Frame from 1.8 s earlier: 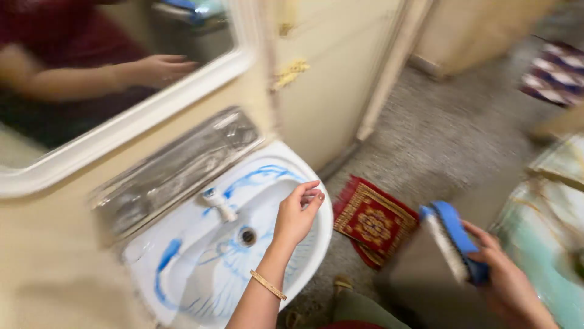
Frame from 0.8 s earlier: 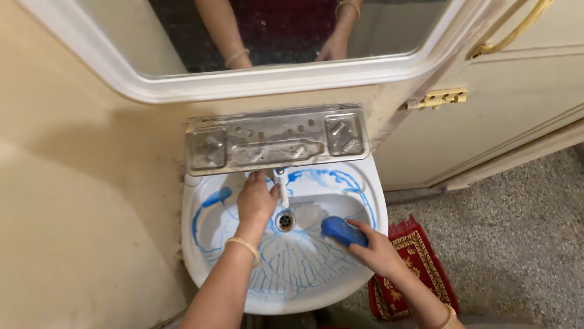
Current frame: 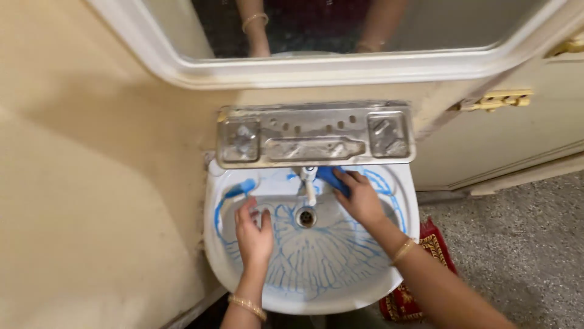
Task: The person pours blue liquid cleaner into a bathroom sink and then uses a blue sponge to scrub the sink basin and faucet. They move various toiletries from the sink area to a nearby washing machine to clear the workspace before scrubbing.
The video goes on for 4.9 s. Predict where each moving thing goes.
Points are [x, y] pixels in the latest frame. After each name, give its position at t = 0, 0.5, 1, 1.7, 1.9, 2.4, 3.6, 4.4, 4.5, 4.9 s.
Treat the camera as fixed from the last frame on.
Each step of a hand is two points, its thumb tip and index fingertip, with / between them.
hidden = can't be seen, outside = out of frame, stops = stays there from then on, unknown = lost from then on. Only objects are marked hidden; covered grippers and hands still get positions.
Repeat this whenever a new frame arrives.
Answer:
blue scrub brush with white bristles: [334, 180] [363, 177] [390, 180] [419, 237] [400, 181] [371, 176] [410, 189] [376, 177] [387, 174] [342, 178]
left hand: [265, 210]/[251, 198] [271, 189]/[261, 174] [322, 226]/[318, 208] [327, 232]/[322, 213] [342, 238]/[338, 218] [343, 247]/[339, 229] [336, 254]/[333, 238] [340, 256]/[338, 239] [332, 253]/[329, 237] [303, 206]/[295, 187]
right hand: [337, 193]/[337, 172] [362, 191]/[364, 170] [374, 192]/[381, 173] [420, 249]/[417, 226] [402, 198]/[402, 177] [369, 195]/[373, 173] [412, 211]/[406, 191] [374, 196]/[375, 173] [383, 190]/[388, 167] [340, 188]/[349, 167]

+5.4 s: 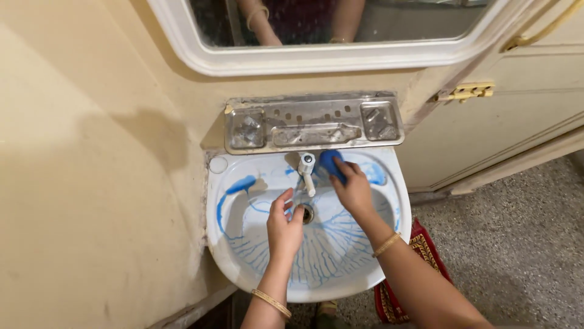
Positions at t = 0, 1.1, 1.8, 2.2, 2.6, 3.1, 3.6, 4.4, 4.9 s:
blue scrub brush with white bristles: [334, 166] [331, 175] [325, 182] [328, 200] [296, 197] [298, 188] [298, 188] [278, 175] [238, 176]
left hand: [300, 207]/[290, 191] [292, 219]/[286, 204] [298, 218]/[291, 205] [315, 207]/[306, 199] [298, 192]/[281, 194] [296, 172]/[291, 183] [293, 172]/[306, 184] [284, 182]/[266, 174] [255, 184]/[232, 167]
right hand: [330, 175]/[335, 155] [328, 188]/[332, 167] [325, 202]/[326, 174] [323, 220]/[331, 196] [299, 241]/[306, 207] [333, 242]/[336, 220] [336, 246]/[335, 223] [345, 244]/[349, 219] [338, 249]/[340, 224]

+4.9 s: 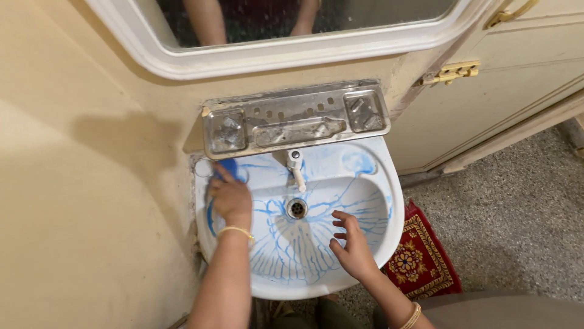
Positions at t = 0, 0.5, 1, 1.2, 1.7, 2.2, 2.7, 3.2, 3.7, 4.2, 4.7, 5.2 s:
blue scrub brush with white bristles: [226, 174] [229, 195] [233, 179] [231, 184] [217, 189] [203, 162] [198, 172] [199, 167] [219, 155] [220, 182] [215, 184] [225, 214]
left hand: [244, 181]/[219, 165] [244, 207]/[225, 182] [240, 193]/[223, 166] [246, 202]/[221, 175] [230, 234]/[209, 216] [231, 248]/[218, 229] [232, 250]/[221, 232] [223, 252]/[215, 226] [232, 254]/[214, 226] [227, 252]/[211, 226] [225, 257]/[215, 230] [209, 255]/[191, 234]
right hand: [332, 241]/[333, 216] [302, 247]/[297, 226] [269, 242]/[263, 222] [253, 202]/[261, 187] [222, 201]/[224, 169] [213, 170]/[197, 148] [210, 182]/[191, 159] [212, 174]/[199, 151] [228, 169]/[218, 143] [231, 198]/[223, 173] [227, 195]/[213, 171] [233, 229]/[221, 203]

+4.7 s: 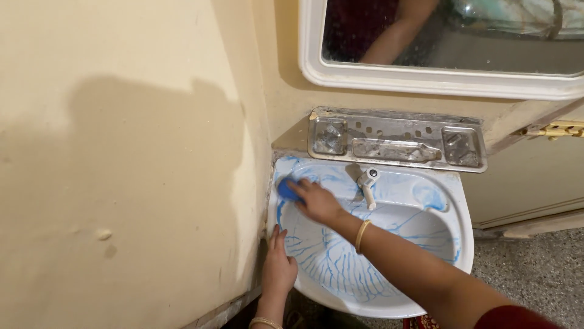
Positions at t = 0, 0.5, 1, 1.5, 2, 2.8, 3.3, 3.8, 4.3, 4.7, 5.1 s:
blue scrub brush with white bristles: [291, 190] [294, 219] [407, 274] [325, 277] [332, 277] [351, 235] [323, 245] [303, 218] [361, 276] [368, 284] [324, 306]
left hand: [288, 259]/[283, 231] [280, 252]/[267, 229] [289, 251]/[285, 234] [312, 249]/[306, 236] [330, 252]/[311, 231] [309, 258]/[302, 239] [291, 266]/[283, 249] [288, 272]/[281, 255] [288, 270]/[281, 254] [295, 268]/[288, 251] [288, 259]/[281, 242]
right hand: [299, 202]/[292, 178] [299, 235]/[294, 209] [405, 290]/[386, 270] [326, 288]/[320, 263] [327, 291]/[330, 273] [353, 255]/[348, 231] [333, 250]/[318, 243] [312, 234]/[299, 218] [360, 279]/[346, 277] [378, 293]/[352, 280] [341, 311]/[315, 305]

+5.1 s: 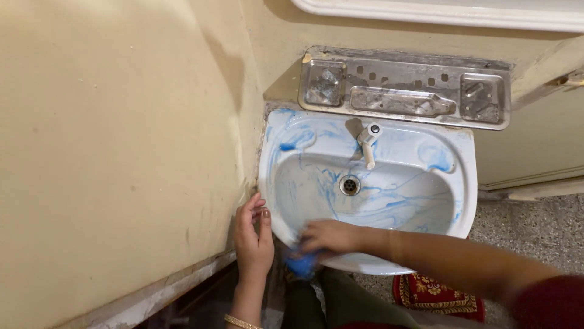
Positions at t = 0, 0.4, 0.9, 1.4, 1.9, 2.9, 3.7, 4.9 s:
blue scrub brush with white bristles: [303, 260] [333, 262] [325, 261] [350, 258] [465, 199] [449, 161] [391, 158] [470, 142]
left hand: [265, 213]/[260, 196] [269, 212]/[262, 194] [296, 203]/[290, 187] [368, 216]/[365, 205] [383, 268]/[385, 250] [381, 279]/[384, 265] [307, 262]/[298, 259] [370, 142]/[363, 136]
right hand: [319, 265]/[294, 258] [345, 271]/[328, 266] [336, 275]/[320, 258] [352, 277]/[346, 251] [460, 214]/[463, 191] [447, 176]/[447, 152] [389, 176]/[390, 150] [451, 155]/[469, 135]

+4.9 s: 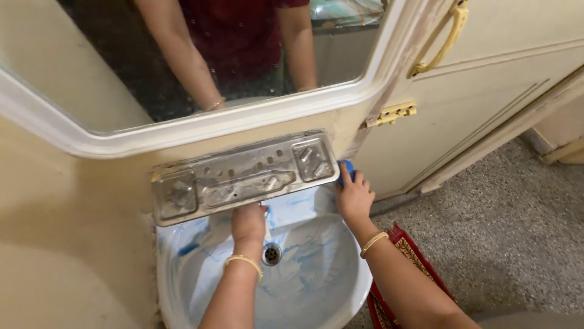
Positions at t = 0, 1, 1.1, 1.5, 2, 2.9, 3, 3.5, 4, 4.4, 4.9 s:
blue scrub brush with white bristles: [346, 173] [277, 202] [287, 203] [279, 224] [279, 204] [277, 212] [278, 206] [267, 201] [244, 209] [237, 220] [248, 222]
left hand: [267, 208]/[259, 205] [250, 218]/[244, 209] [242, 236]/[237, 224] [248, 251]/[246, 240] [255, 258]/[253, 248] [245, 260]/[241, 246] [248, 261]/[243, 247] [251, 256]/[246, 243] [241, 257]/[235, 246] [243, 245]/[237, 239] [252, 220]/[241, 219]
right hand: [339, 189]/[343, 168] [276, 218]/[272, 195] [298, 218]/[287, 194] [287, 241]/[277, 214] [280, 216]/[285, 191] [279, 222]/[283, 196] [276, 216]/[277, 195] [264, 209]/[267, 190] [257, 223]/[243, 205] [249, 239]/[231, 216] [271, 281]/[266, 241]

